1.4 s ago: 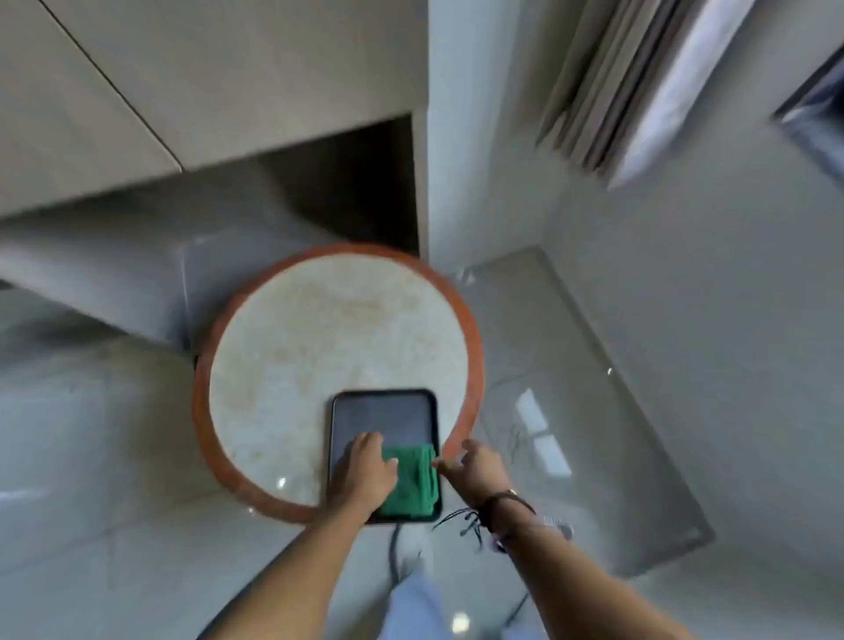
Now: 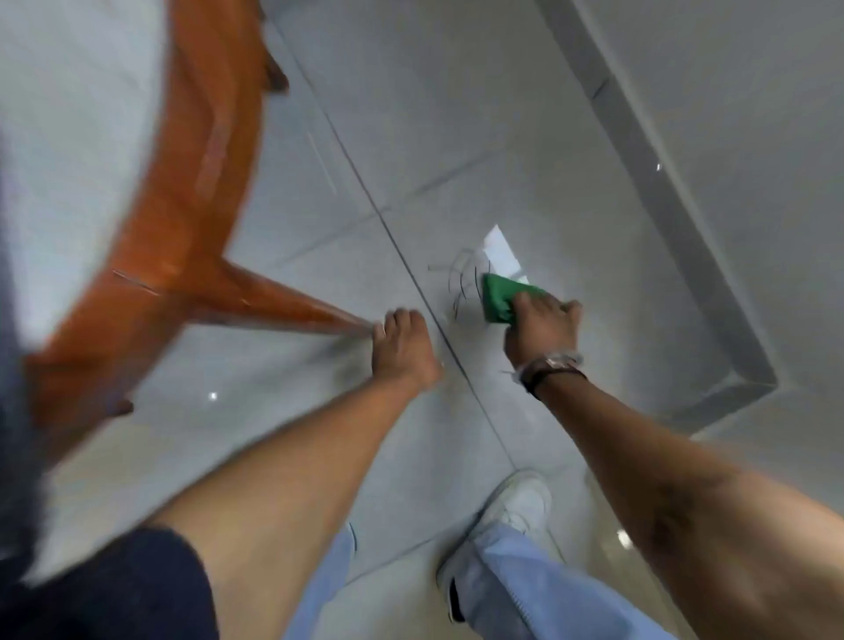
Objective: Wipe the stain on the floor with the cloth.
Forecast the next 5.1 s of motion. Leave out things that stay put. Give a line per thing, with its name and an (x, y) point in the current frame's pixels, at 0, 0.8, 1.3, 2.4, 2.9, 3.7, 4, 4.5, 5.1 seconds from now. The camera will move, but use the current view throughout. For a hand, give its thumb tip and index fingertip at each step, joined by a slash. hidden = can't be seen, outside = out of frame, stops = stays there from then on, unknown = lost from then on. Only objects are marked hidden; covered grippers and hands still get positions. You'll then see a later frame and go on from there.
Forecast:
green folded cloth: (512, 301) (488, 320) (473, 268) (445, 241) (505, 258) (486, 267) (456, 239) (489, 242) (501, 327)
left hand: (438, 360)/(410, 313) (408, 349)/(399, 298) (409, 357)/(399, 297) (428, 368)/(400, 295) (450, 364)/(422, 288) (450, 366)/(424, 293) (450, 367)/(424, 294) (451, 365)/(425, 293) (443, 369)/(425, 291)
right hand: (518, 336)/(513, 317) (446, 358)/(473, 317) (441, 323)/(458, 284) (429, 277)/(430, 249) (485, 292)/(486, 267) (469, 289)/(468, 269) (441, 273)/(441, 251) (466, 265)/(469, 241) (491, 351)/(485, 324)

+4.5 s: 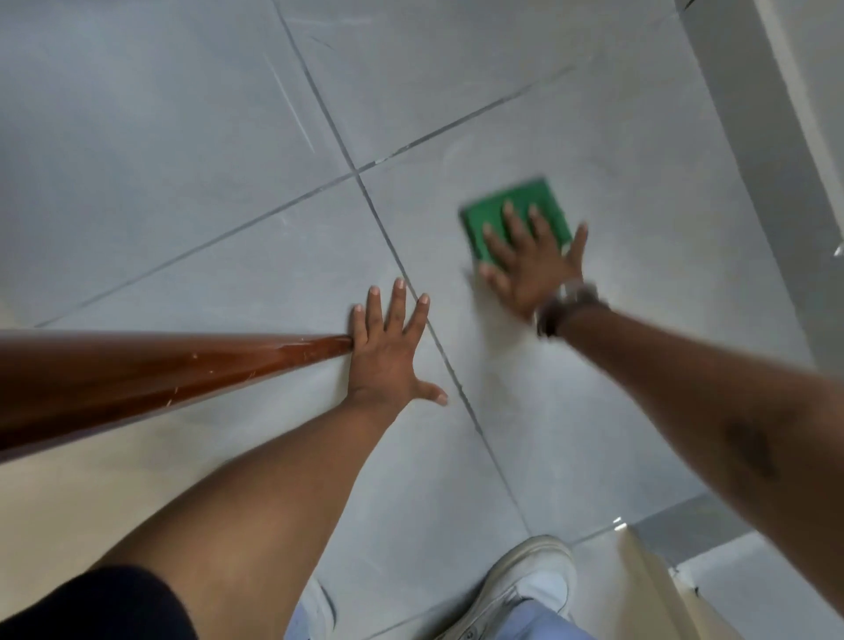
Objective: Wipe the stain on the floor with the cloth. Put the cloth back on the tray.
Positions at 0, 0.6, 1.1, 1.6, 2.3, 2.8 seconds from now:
green folded cloth: (516, 223) (525, 346) (503, 312) (500, 441) hidden hidden
left hand: (450, 395)/(419, 293) (439, 398)/(419, 289) (423, 387)/(415, 302) (442, 423)/(417, 408) unknown
right hand: (481, 256)/(486, 220) (509, 382)/(501, 340) (512, 375)/(494, 323) (522, 426)/(497, 410) unknown

